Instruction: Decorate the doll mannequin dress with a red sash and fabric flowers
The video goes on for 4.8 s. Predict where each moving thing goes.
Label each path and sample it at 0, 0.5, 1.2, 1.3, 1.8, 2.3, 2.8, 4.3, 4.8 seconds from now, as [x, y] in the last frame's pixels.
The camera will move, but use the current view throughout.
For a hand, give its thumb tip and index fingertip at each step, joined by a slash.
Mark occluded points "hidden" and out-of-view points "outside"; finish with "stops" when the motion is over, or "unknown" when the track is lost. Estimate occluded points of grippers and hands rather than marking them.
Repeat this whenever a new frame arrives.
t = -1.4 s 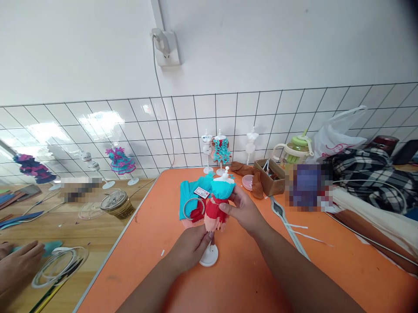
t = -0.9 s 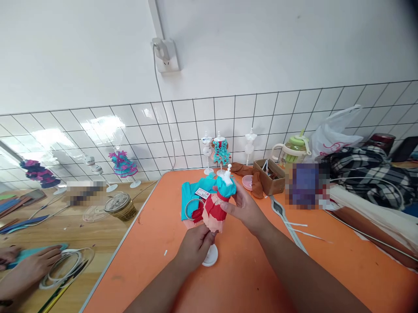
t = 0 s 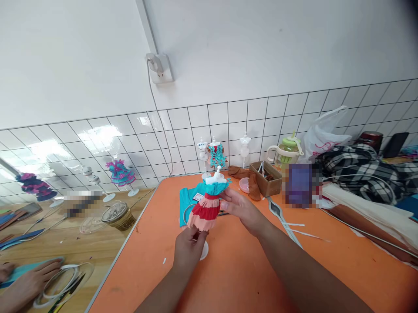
doll mannequin in a turquoise, red and pink dress: [208, 207] [218, 212] [221, 208] [221, 208] [214, 205] [237, 183] [232, 173] [247, 188] [252, 191]
left hand: [204, 231]/[204, 236] [204, 229]/[206, 236] [212, 231]/[211, 241] [213, 232]/[211, 242] [217, 221]/[219, 225] [237, 201]/[236, 199] [238, 206]/[237, 207] [252, 213]/[252, 216] [250, 213]/[251, 215]
right hand: [222, 204]/[212, 189] [220, 203]/[218, 183] [221, 198]/[221, 183] [221, 199]/[222, 180] [246, 226]/[241, 204] [310, 307]/[296, 276] [315, 306]/[300, 280] unknown

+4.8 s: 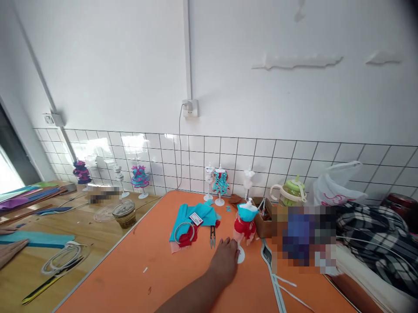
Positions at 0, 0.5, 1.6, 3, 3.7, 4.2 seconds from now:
doll mannequin in a turquoise, red and pink dress: [245, 226] [243, 224] [240, 209] [240, 209] [237, 209] [228, 214]
left hand: [238, 249]/[240, 252] [236, 251]/[237, 250] [195, 248]/[201, 241] [200, 256]/[206, 254] [205, 254]/[211, 249] [212, 239]/[215, 244]

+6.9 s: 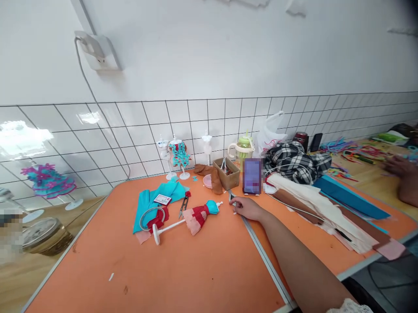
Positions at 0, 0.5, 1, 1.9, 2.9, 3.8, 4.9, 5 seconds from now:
short white tape strip: [235, 212] [234, 212] [230, 217] [208, 228] hidden [213, 237] [202, 221] [203, 222]
right hand: [233, 211]/[229, 206] [233, 207]/[230, 203] [226, 205]/[226, 207] [212, 228]/[209, 231] [211, 232]/[210, 235] [241, 207]/[237, 208] [214, 223]/[207, 221] [214, 222]/[208, 221]

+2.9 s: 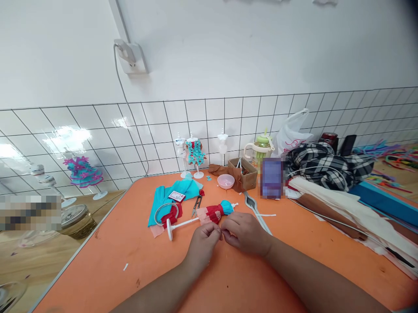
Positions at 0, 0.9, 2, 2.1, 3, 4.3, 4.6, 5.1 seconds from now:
short white tape strip: hidden [231, 233] [220, 215] [221, 216] hidden [220, 224] stops
left hand: [219, 233]/[220, 240] [230, 242]/[235, 236] [215, 241]/[224, 218] [215, 241]/[224, 219] [228, 236]/[232, 223] [220, 225]/[223, 233] [216, 230]/[222, 227] [222, 226]/[226, 226]
right hand: [228, 230]/[227, 233] [261, 208]/[255, 209] [232, 220]/[224, 217] [231, 219]/[225, 217] [230, 219]/[230, 220] [224, 224]/[220, 226] stops

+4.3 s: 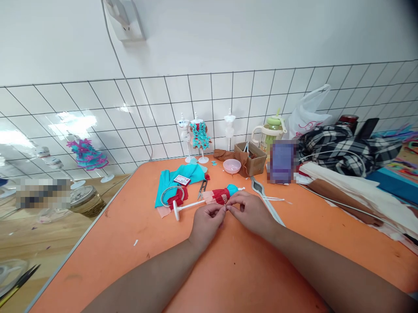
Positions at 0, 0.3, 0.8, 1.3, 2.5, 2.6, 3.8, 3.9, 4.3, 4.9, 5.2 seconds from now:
left hand: [226, 208]/[229, 215] [222, 212]/[228, 209] [228, 208]/[232, 208] [226, 208]/[228, 211] [233, 218]/[237, 215] [233, 218]/[237, 215] [235, 215]/[234, 218] [232, 211]/[233, 213] [196, 188]/[193, 200] [207, 191]/[206, 198] [207, 196]/[208, 200]
right hand: [230, 207]/[226, 208] [229, 207]/[225, 207] [231, 205]/[227, 206] [230, 209]/[225, 210] [260, 146]/[256, 144] [257, 147]/[253, 146] [232, 210]/[233, 212] [232, 206]/[233, 209] [219, 184]/[214, 169] [219, 191]/[213, 184] [217, 199]/[214, 198]

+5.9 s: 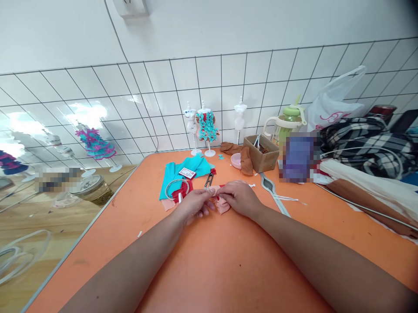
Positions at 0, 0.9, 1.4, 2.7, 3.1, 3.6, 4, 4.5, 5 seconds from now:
doll mannequin in a turquoise, red and pink dress: [224, 197] [226, 195] [225, 194] [226, 194] [225, 193] [221, 166] [217, 165] [225, 172] [219, 168]
left hand: [217, 188]/[215, 197] [217, 193]/[214, 198] [214, 196]/[214, 195] [207, 188]/[201, 182] [200, 203]/[198, 201] [208, 188]/[211, 193] [211, 191]/[215, 202] [219, 202]/[219, 210] [218, 198]/[219, 205]
right hand: [221, 194]/[216, 195] [223, 197]/[222, 196] [219, 194]/[216, 194] [238, 186]/[232, 174] [242, 178]/[238, 173] [241, 176]/[244, 157] [218, 194]/[221, 170] [231, 191]/[221, 175] [228, 190]/[217, 172]

